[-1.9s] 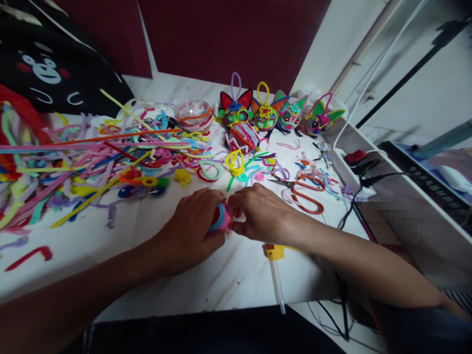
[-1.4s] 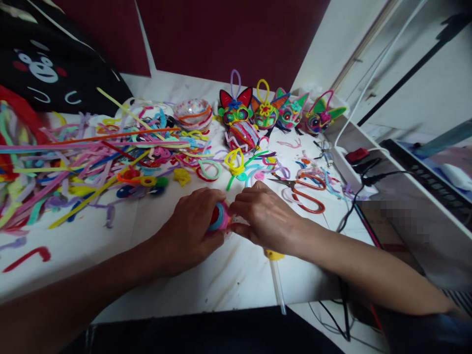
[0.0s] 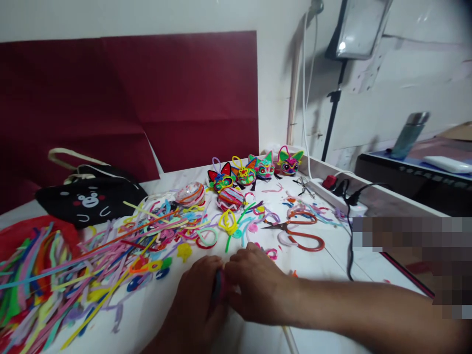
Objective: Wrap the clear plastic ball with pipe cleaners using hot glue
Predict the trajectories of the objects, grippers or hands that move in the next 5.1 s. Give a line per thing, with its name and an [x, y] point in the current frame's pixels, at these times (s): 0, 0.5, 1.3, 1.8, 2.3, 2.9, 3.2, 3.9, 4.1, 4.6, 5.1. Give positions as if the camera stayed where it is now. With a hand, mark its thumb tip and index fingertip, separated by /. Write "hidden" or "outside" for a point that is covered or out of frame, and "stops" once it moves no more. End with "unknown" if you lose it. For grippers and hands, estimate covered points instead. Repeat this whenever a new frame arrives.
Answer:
clear plastic ball wrapped with pipe cleaners: [220, 286] [222, 290] [224, 287] [221, 290] [212, 298] [217, 285] [216, 270] [243, 233] [249, 233] [228, 251] [228, 257]
left hand: [225, 296]/[225, 268] [232, 301]/[229, 280] [230, 297]/[229, 278] unknown
right hand: [228, 299]/[230, 292] [234, 290]/[234, 286] [237, 290]/[236, 292] [240, 282]/[236, 289] [245, 253]/[244, 259] [260, 250]/[263, 256] [247, 286]/[244, 265] [276, 261]/[261, 245] [274, 257]/[262, 242] [265, 287]/[258, 268] [263, 287]/[257, 271]

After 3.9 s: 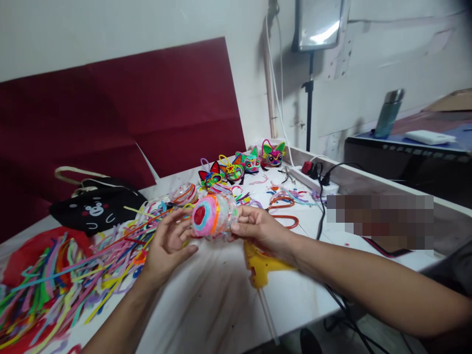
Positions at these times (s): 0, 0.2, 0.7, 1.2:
clear plastic ball wrapped with pipe cleaners: [215, 216] [215, 214] [206, 233] [207, 238]
left hand: [198, 244]/[183, 214] [195, 238]/[191, 239] [188, 229]/[187, 242] [190, 234]/[184, 245]
right hand: [229, 230]/[228, 224] [230, 228]/[231, 222] [223, 250]/[227, 242] [223, 251]/[227, 244]

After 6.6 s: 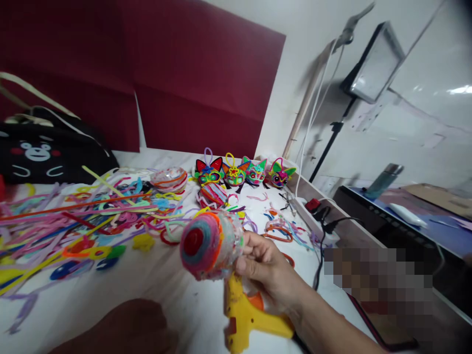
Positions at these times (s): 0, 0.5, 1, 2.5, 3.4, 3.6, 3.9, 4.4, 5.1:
clear plastic ball wrapped with pipe cleaners: [211, 245] [205, 253] [206, 257] [152, 326] [180, 299] stops
tangled bunch of colorful pipe cleaners: [107, 211] [107, 211] [107, 211] [107, 211] [122, 209] [109, 204] [69, 188] [34, 167] outside
long pink and orange pipe cleaner pair: hidden hidden hidden hidden hidden hidden [78, 126] outside outside
right hand: [235, 266]/[231, 259] [227, 273]/[224, 267] [226, 276]/[223, 267] [165, 326]/[185, 310] [208, 300]/[203, 284] [209, 295]/[204, 281] [199, 278]/[193, 265] [156, 220]/[163, 190] [80, 152]/[95, 151]

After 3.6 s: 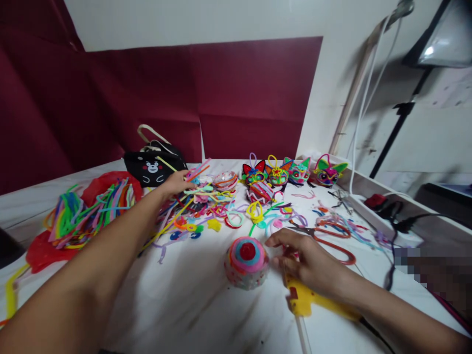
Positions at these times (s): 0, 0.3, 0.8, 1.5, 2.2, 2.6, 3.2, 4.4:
tangled bunch of colorful pipe cleaners: [189, 197] [173, 184] [166, 168] [147, 172] [173, 215] [192, 215] stops
long pink and orange pipe cleaner pair: hidden [179, 145] [162, 117] [136, 125] [169, 169] hidden hidden [138, 197]
right hand: [271, 259]/[264, 251] [261, 246]/[254, 238] [224, 205]/[225, 183] [180, 160]/[185, 160] [225, 225]/[224, 219] [229, 217]/[229, 211] [247, 219]/[237, 219] [216, 214]/[216, 205]

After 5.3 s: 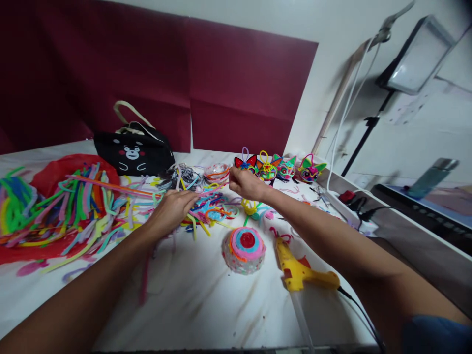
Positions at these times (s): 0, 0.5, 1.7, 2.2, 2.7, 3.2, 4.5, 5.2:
clear plastic ball wrapped with pipe cleaners: [244, 250] [244, 250] [244, 250] [244, 250] [249, 246] [242, 234] [242, 228] [246, 243]
yellow hot glue gun: [296, 271] [296, 271] [296, 271] [296, 271] [296, 271] [296, 271] [291, 259] [309, 229]
pink pipe cleaner: [214, 188] [222, 185] [269, 215] [272, 213] [284, 234] [243, 297] [240, 291] [240, 291]
left hand: [198, 199]/[200, 201] [194, 194]/[195, 199] [243, 210]/[244, 224] [240, 217]/[241, 230] [258, 254]/[249, 223] [250, 245]/[239, 216] [241, 227]/[240, 202] [250, 258]/[249, 216]
right hand: [227, 185]/[227, 183] [254, 181]/[254, 181] [293, 213]/[289, 221] [296, 207]/[297, 213] [313, 220]/[312, 226] [281, 275]/[269, 277] [309, 277]/[298, 259] [307, 251]/[307, 235]

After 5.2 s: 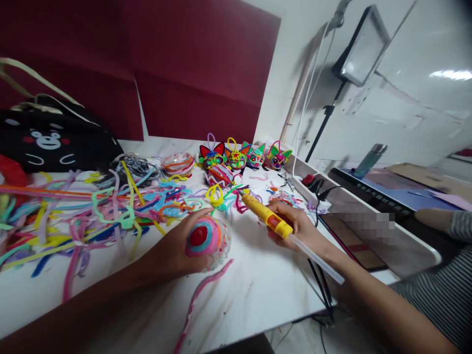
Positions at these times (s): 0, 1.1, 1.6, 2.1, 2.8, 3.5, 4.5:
yellow hot glue gun: [270, 217] [270, 251] [263, 254] [262, 258] [263, 262] [264, 263] [261, 268]
left hand: [210, 257]/[211, 210] [215, 248]/[209, 203] stops
right hand: [267, 240]/[267, 224] [272, 266]/[260, 257] [265, 267]/[254, 259] [264, 269]/[252, 260] [265, 274]/[257, 263] [263, 274]/[260, 264] [259, 274]/[259, 267]

